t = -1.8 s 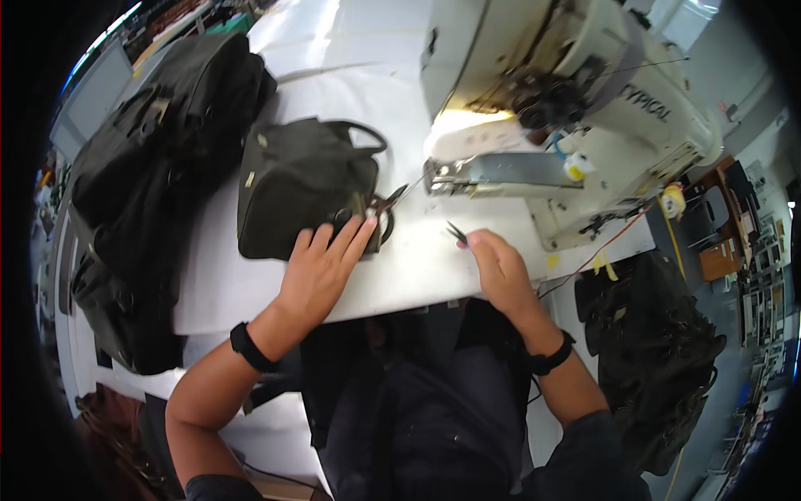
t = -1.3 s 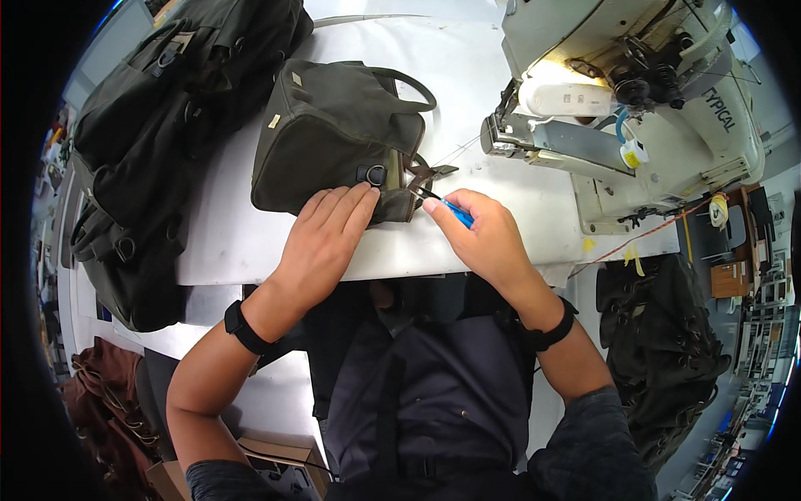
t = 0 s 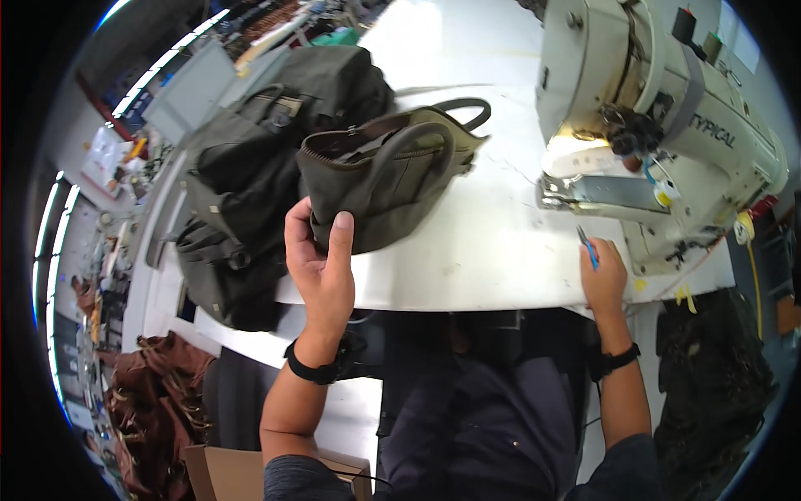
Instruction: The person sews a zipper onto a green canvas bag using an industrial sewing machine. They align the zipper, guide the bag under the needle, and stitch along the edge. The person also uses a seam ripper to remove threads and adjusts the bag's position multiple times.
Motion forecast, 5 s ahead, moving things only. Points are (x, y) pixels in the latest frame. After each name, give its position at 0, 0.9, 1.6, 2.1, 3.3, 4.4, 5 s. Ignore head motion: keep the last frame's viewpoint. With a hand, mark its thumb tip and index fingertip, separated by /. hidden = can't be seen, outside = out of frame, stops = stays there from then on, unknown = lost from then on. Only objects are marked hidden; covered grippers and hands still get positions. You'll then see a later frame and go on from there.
green canvas bag: (382, 178) (359, 206) (405, 244) (422, 278) (450, 419) (469, 387) (469, 379)
left hand: (346, 217)/(332, 197) (292, 279)/(276, 246) (374, 237)/(336, 275) (340, 219)/(372, 257) (431, 406)/(408, 396) (447, 400)/(448, 371) (446, 395)/(455, 356)
right hand: (585, 248)/(591, 243) (581, 250)/(586, 247) (580, 258)/(587, 237) (457, 321)/(470, 286) (456, 441)/(508, 342) (480, 373)/(479, 384) (493, 366)/(493, 338)

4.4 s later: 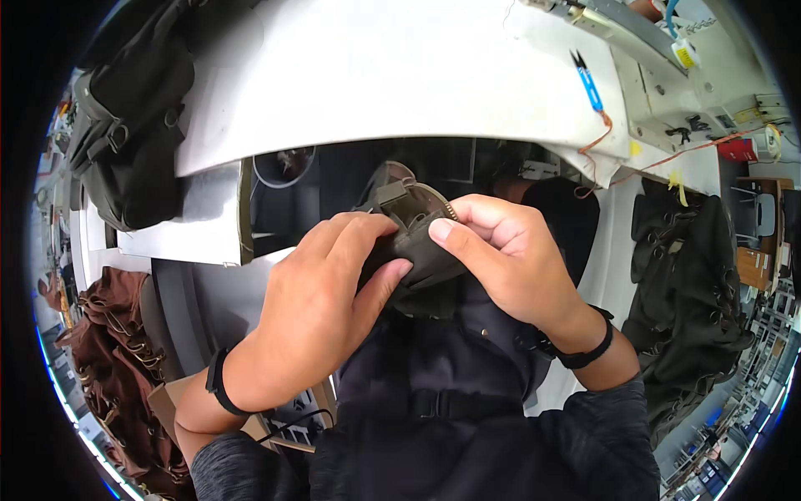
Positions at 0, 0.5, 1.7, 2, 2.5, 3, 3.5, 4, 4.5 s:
green canvas bag: (419, 250) (418, 237) (415, 210) (413, 203) (417, 204) (419, 205) (423, 202) stops
left hand: (388, 272)/(385, 225) (386, 263)/(394, 200) (430, 250)/(435, 225) (438, 249)/(443, 216) (449, 250)/(456, 223) (454, 249)/(460, 227) stops
right hand: (435, 226)/(434, 245) (456, 215)/(454, 172) (452, 256)/(460, 230) (459, 249)/(466, 225) (483, 244)/(483, 239) (482, 240)/(487, 239) (481, 238)/(484, 236) stops

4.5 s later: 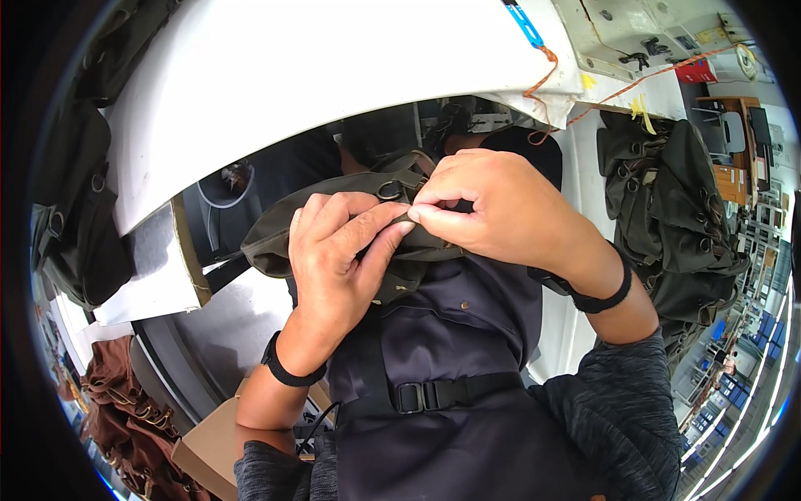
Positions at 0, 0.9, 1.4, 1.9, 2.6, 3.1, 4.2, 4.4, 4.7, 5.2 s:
green canvas bag: (358, 189) (357, 191) (359, 190) (358, 189) (366, 246) stops
left hand: (402, 229)/(402, 209) (394, 229)/(393, 210) (395, 228)/(395, 208) (396, 225)/(396, 206) (346, 222)/(341, 199) (348, 219)/(345, 205) (345, 214)/(344, 202) stops
right hand: (427, 217)/(431, 212) (422, 215)/(429, 209) (420, 215)/(429, 211) (419, 216)/(435, 212) (375, 222)/(370, 177) (372, 219)/(371, 193) (374, 210)/(374, 196) (376, 207)/(376, 195) (374, 210)/(380, 200) (372, 205)/(364, 189)

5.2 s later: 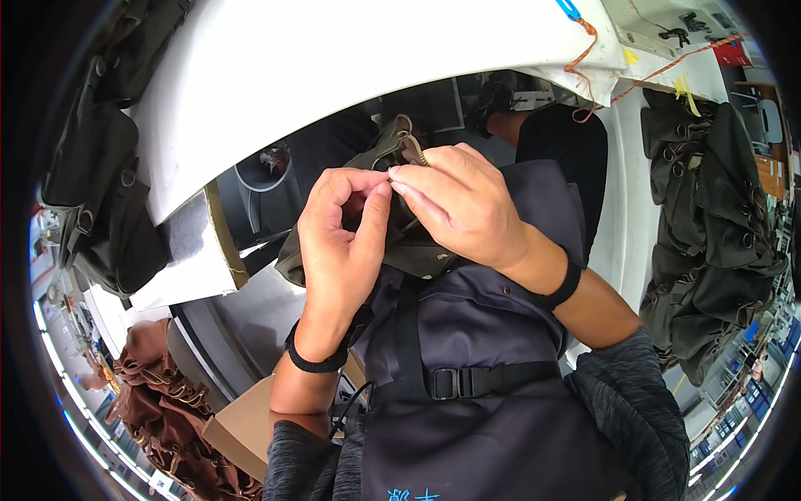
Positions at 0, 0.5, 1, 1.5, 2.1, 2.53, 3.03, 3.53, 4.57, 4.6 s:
green canvas bag: (403, 229) (413, 228) (411, 260) (406, 419) (369, 380) (366, 390) (356, 424) hidden hidden hidden
left hand: (382, 189)/(382, 182) (383, 200)/(385, 181) (380, 218)/(377, 211) (375, 402)/(286, 299) (405, 398)/(357, 286) (399, 379)/(352, 306) (321, 410)/(253, 400) unknown
right hand: (411, 185)/(401, 169) (430, 175)/(407, 147) (436, 214)/(407, 170) (481, 405)/(409, 371) (419, 400)/(364, 384) (366, 422)/(322, 416) (355, 358)/(281, 293) (589, 126)/(567, 124) (568, 191)/(555, 191) (564, 194)/(552, 194)

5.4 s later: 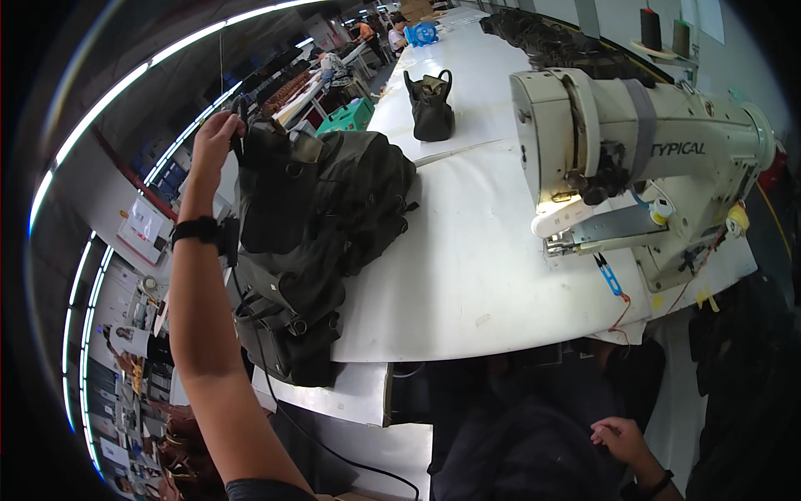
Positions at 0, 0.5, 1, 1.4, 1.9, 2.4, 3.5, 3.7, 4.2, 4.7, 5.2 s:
green canvas bag: (282, 194) (402, 284) (478, 289) (480, 280) (506, 281) (477, 265) (492, 208) (503, 203) (482, 196) (488, 196) (499, 216)
left hand: (235, 115)/(240, 113) (375, 143)/(374, 150) (418, 302)/(400, 328) (448, 391)/(438, 369) (457, 292)/(487, 309) (425, 276)/(453, 256) (491, 177)/(512, 171) (501, 187)/(524, 171) (500, 175)/(530, 175) (500, 181)/(534, 177) (495, 193)/(513, 186)
right hand: (599, 430)/(593, 428) (588, 437)/(582, 433) (532, 422)/(524, 408) (514, 317)/(494, 318) (498, 301)/(491, 313) (505, 321)/(514, 292) (583, 222)/(580, 216) (578, 213)/(579, 213) (549, 221)/(549, 209) (569, 230)/(567, 213) (564, 217)/(563, 214)

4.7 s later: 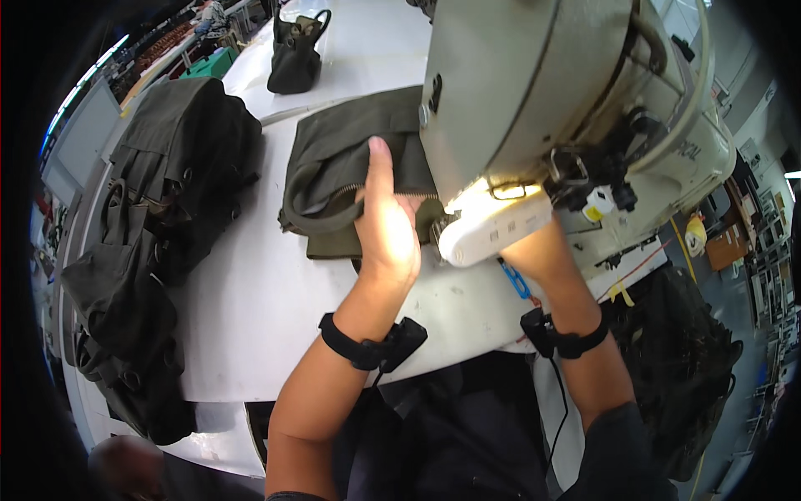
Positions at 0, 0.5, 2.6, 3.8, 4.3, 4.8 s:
green canvas bag: (357, 169) (351, 195) (348, 209) (338, 220) (334, 221) (343, 222)
left hand: (377, 145)/(428, 143) (369, 164)/(395, 154) (388, 230)/(426, 206) (402, 210)/(414, 195) (411, 206)/(421, 198) (389, 216)/(404, 198)
right hand: (472, 219)/(472, 196) (471, 206)/(468, 199) (442, 241)/(462, 239) (435, 196)/(435, 195) (433, 181)/(441, 186) (454, 191)/(466, 181)

